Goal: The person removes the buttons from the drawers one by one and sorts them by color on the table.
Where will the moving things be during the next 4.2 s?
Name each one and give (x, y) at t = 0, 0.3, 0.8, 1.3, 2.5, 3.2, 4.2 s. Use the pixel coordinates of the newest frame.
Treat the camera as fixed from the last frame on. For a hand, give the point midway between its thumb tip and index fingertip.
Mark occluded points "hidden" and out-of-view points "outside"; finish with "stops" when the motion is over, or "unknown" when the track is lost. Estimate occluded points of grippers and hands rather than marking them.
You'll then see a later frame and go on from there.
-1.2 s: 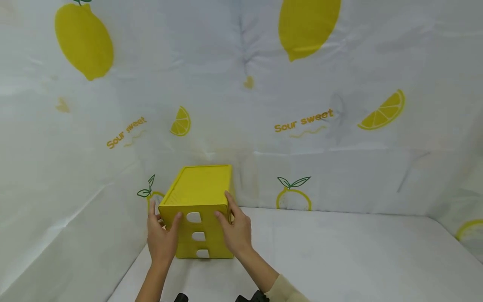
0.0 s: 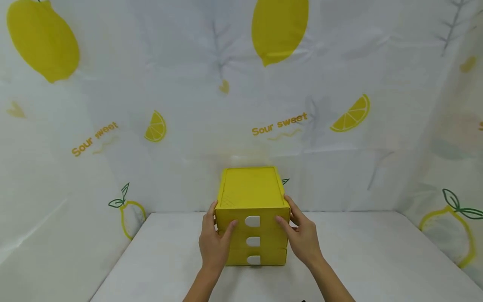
yellow three-drawer cabinet: (252, 211) (275, 210) (289, 205) (289, 206) (299, 185) stops
yellow drawer with white handle: (253, 220) (275, 217) (289, 210) (288, 210) (289, 209) (290, 211) (294, 223)
left hand: (231, 212) (254, 209) (267, 204) (264, 203) (293, 211) (294, 213) (300, 233)
right hand: (287, 207) (309, 205) (322, 200) (324, 199) (325, 189) stops

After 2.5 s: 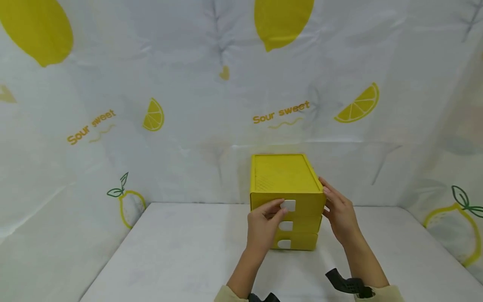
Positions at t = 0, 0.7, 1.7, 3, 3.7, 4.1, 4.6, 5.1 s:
yellow drawer with white handle: (288, 204) (289, 207) (293, 219) (297, 236) stops
left hand: (293, 206) (294, 208) (299, 229) (295, 247) (289, 215) (288, 216) (286, 224) (286, 224)

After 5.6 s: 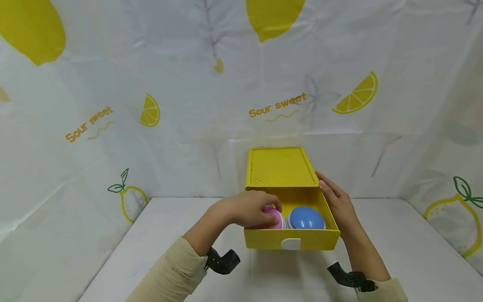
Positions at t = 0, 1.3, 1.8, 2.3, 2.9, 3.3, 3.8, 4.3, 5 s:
pink push button: (272, 218) (263, 207) (237, 186) (211, 190) (214, 199) (222, 207) (231, 215) stops
left hand: (284, 218) (274, 202) (239, 179) (209, 183) (213, 193) (222, 201) (230, 208) (234, 212) (238, 214)

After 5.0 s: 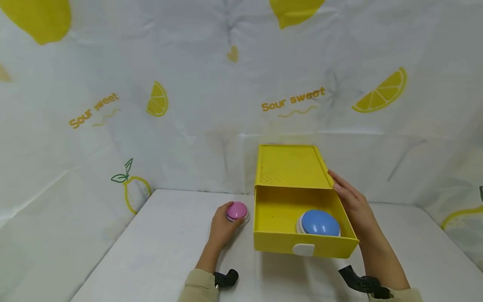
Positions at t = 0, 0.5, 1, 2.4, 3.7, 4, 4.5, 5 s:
pink push button: (238, 212) (241, 206) stops
blue push button: (319, 224) (319, 224) (319, 224) (319, 224) (323, 222) (323, 221) (321, 213) (271, 181)
left hand: (244, 212) (247, 205) (250, 202) (319, 206) (333, 217) (334, 219) (334, 208) (279, 172)

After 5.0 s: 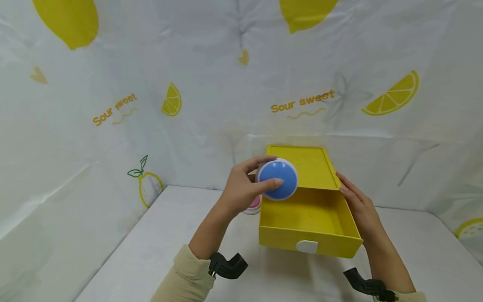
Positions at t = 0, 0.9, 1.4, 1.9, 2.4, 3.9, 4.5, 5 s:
blue push button: (277, 180) (232, 200) (241, 214) (245, 222) (244, 223) (248, 219) (249, 216) (246, 216)
left hand: (285, 171) (236, 193) (247, 207) (250, 214) (249, 216) (255, 217) (256, 213) (252, 210)

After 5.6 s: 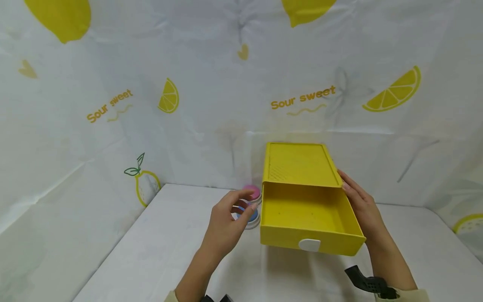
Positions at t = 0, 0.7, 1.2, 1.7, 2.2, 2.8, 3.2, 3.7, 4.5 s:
yellow drawer with white handle: (309, 227) (309, 227) (309, 228) (309, 226) (307, 222) (306, 210) (304, 203) (303, 197) (303, 196)
left hand: (262, 202) (297, 241) (312, 248) (312, 246) (309, 236) (308, 219) (306, 207) (304, 199) (299, 216)
right hand: (349, 179) (349, 179) (350, 179) (349, 179) (349, 179) (348, 179) (347, 178) (347, 177) (334, 183)

